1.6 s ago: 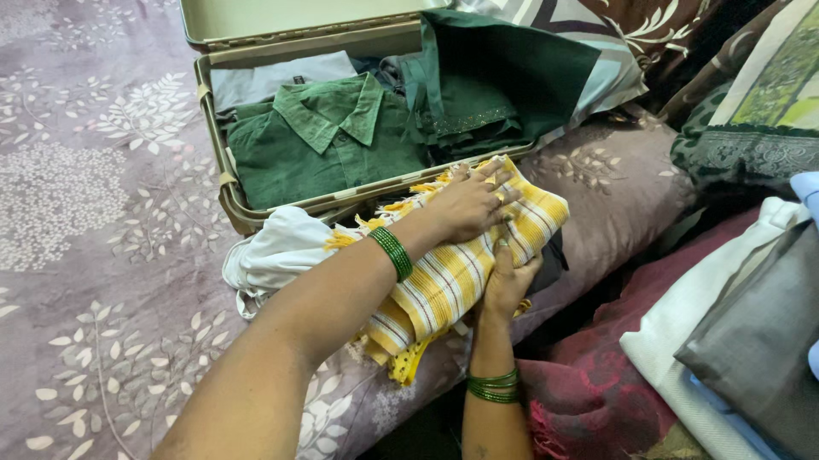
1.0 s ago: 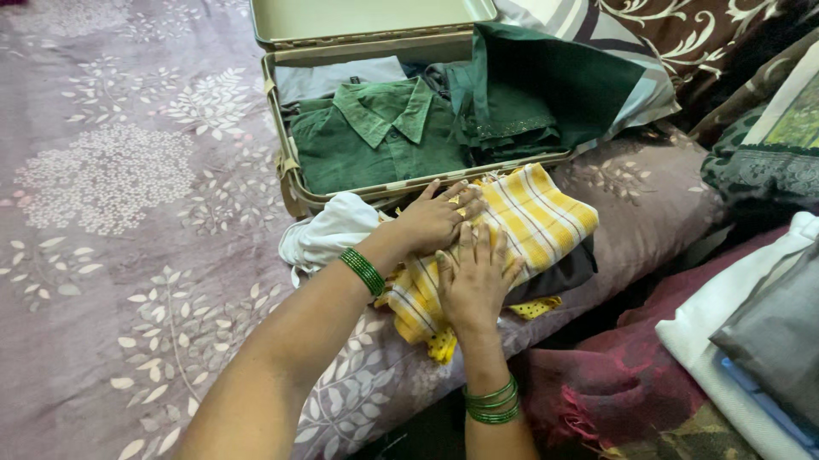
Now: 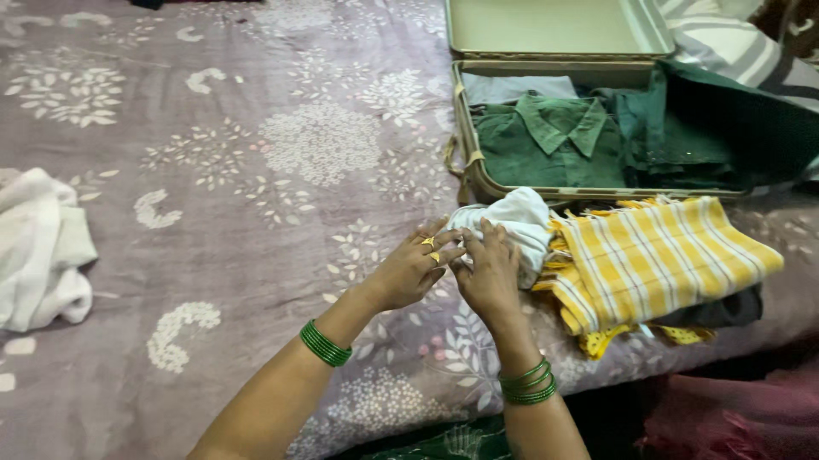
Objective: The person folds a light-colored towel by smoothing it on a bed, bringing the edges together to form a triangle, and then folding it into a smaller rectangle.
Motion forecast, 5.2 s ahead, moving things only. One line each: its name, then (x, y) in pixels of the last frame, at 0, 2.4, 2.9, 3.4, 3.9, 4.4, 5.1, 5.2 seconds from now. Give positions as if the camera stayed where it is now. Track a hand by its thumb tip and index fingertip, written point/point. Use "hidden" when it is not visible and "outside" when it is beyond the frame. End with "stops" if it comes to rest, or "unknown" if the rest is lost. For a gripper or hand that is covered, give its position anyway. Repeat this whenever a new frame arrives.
cream towel with pink stripes: (38, 249) outside outside outside outside outside outside outside
left hand: (442, 270)/(465, 252) (211, 251)/(177, 235) (186, 245)/(182, 229) (141, 255)/(178, 227) (197, 236)/(214, 212) (251, 226)/(255, 222) (227, 224)/(236, 220) (228, 222)/(234, 218)
right hand: (455, 263)/(462, 230) (86, 242)/(77, 244) (131, 221)/(138, 217) (357, 139)/(358, 142) (481, 195)/(488, 193) (387, 200)/(382, 191) (285, 228)/(282, 212) (302, 220)/(303, 211)

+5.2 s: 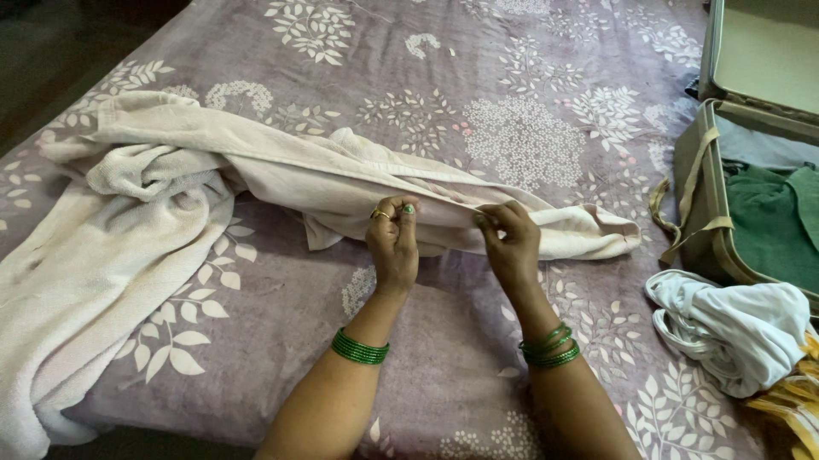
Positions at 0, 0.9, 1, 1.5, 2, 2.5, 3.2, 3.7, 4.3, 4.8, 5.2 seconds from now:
cream towel with pink stripes: (250, 179) (289, 202) (292, 201) (294, 202) (298, 193) (296, 207) (383, 280) (416, 278) (452, 310) (448, 297) (460, 298)
left hand: (411, 204)/(415, 201) (416, 217)/(409, 198) (415, 220)/(410, 203) (389, 221)/(392, 205) (418, 205)/(412, 207) (488, 266)/(488, 259) (440, 262)/(431, 253) (553, 327)/(547, 326) (470, 293)/(457, 280) (426, 237)/(425, 221) (449, 248)/(437, 245)
right hand: (474, 220)/(476, 212) (597, 242)/(601, 239) (588, 242)/(591, 234) (531, 257)/(524, 246) (522, 259)/(510, 250) (480, 277)/(479, 264) (735, 305)/(723, 329) (555, 351)/(551, 306) (648, 319)/(634, 322) (639, 314)/(625, 327) (643, 304)/(639, 300)

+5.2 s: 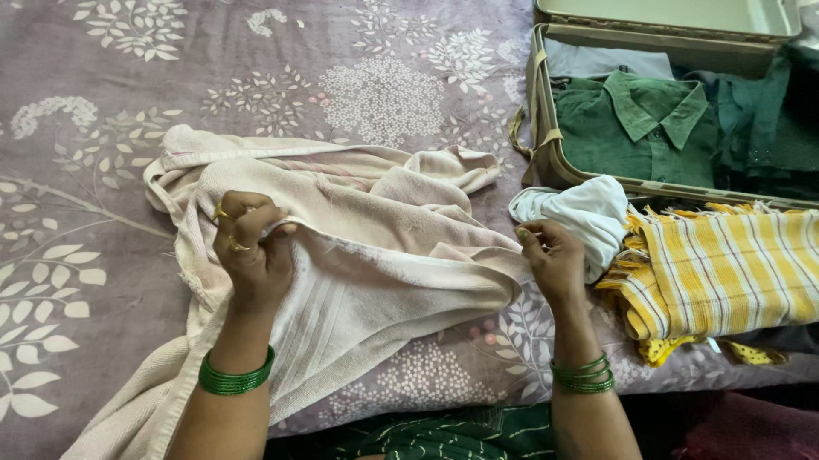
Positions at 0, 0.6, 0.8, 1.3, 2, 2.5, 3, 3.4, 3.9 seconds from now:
cream towel with pink stripes: (339, 262) (314, 241) (322, 228) (314, 244) (327, 242) (336, 241) (321, 242) (320, 243) (327, 243)
left hand: (299, 215)/(285, 214) (374, 269)/(377, 240) (371, 258)/(354, 248) (380, 230)/(394, 223) (454, 272)/(457, 269) (467, 292)/(472, 292) (430, 236)/(435, 238) (445, 265)/(447, 267) (445, 269)/(450, 270)
right hand: (517, 233)/(516, 230) (493, 197)/(494, 199) (534, 155)/(535, 149) (503, 229)/(496, 231) (477, 258)/(475, 263) (506, 229)/(512, 216) (453, 296)/(432, 284) (495, 223)/(472, 222) (520, 174)/(504, 168)

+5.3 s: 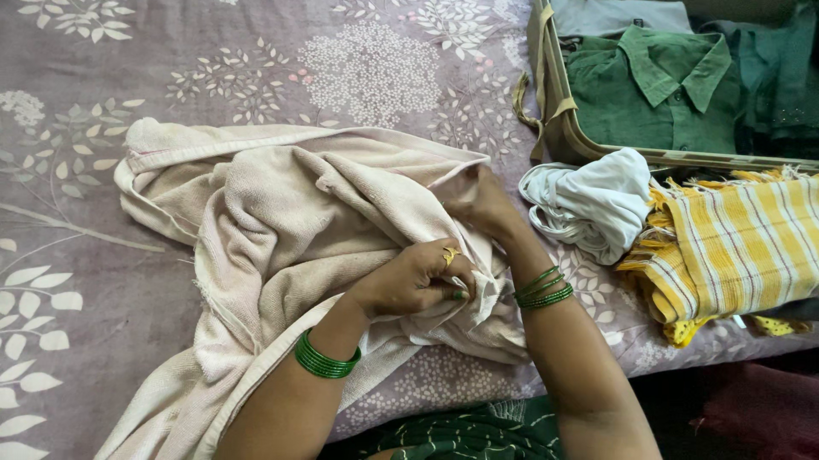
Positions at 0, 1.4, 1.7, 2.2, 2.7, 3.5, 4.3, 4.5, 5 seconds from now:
cream towel with pink stripes: (314, 236) (310, 246) (289, 248) (282, 253) (338, 269) (332, 273) (343, 264) (341, 274) (369, 242)
left hand: (460, 299)/(469, 295) (427, 251)/(438, 248) (377, 199)/(386, 193) (397, 222)/(394, 209) (370, 192)/(363, 182) (175, 42)/(149, 77) unknown
right hand: (442, 204)/(471, 167) (481, 104)/(455, 92) (425, 175)/(404, 162) (408, 231)/(385, 212) (450, 241)/(439, 221) (467, 258)/(468, 234) (345, 285)/(359, 271) (387, 272)/(379, 261) (575, 92)/(550, 96)

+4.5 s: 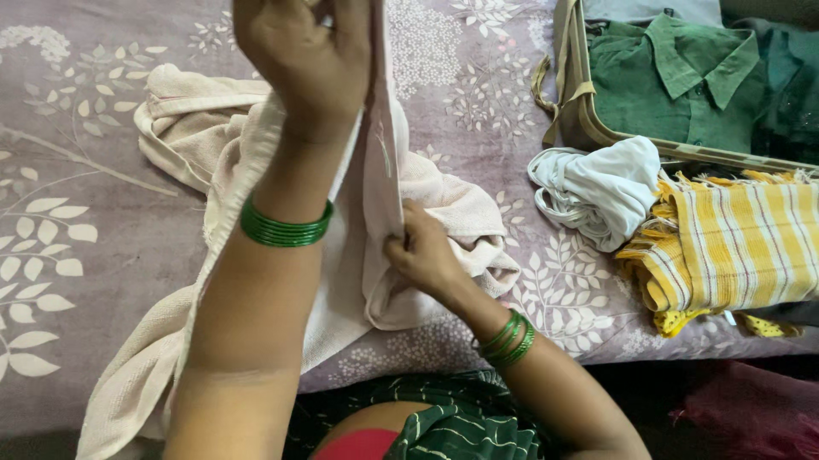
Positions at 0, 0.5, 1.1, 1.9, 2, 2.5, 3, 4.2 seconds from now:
cream towel with pink stripes: (352, 230) (383, 200) (364, 224) (356, 240) (356, 241) (319, 233) (319, 224) (323, 205)
left hand: outside/(329, 5) outside/(300, 36) (260, 18)/(241, 13) (264, 129)/(245, 125) (266, 133)/(250, 130) (382, 184)/(384, 190) (416, 234)/(432, 221) (255, 78)/(251, 64)
right hand: (395, 239)/(387, 227) (600, 72)/(576, 73) (505, 213)/(505, 202) (537, 203)/(532, 193) (535, 203)/(532, 192) (481, 226)/(475, 215) (463, 245)/(458, 222) (507, 231)/(493, 212)

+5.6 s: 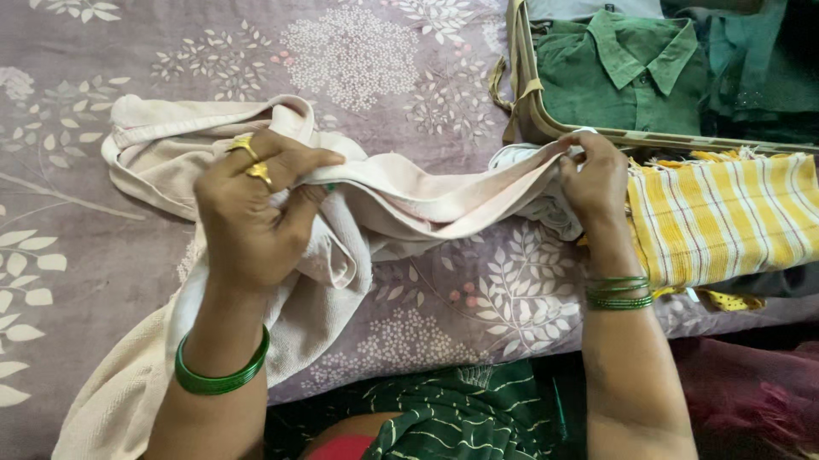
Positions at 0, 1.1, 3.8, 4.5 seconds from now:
cream towel with pink stripes: (314, 243) (263, 243) (356, 231) (318, 234)
left hand: (333, 171)/(331, 154) (456, 184)/(461, 157) (412, 295)/(416, 270) (382, 270)/(400, 248)
right hand: (561, 155)/(562, 141) (446, 236)/(442, 200) (650, 4)/outside (446, 249)/(435, 206)

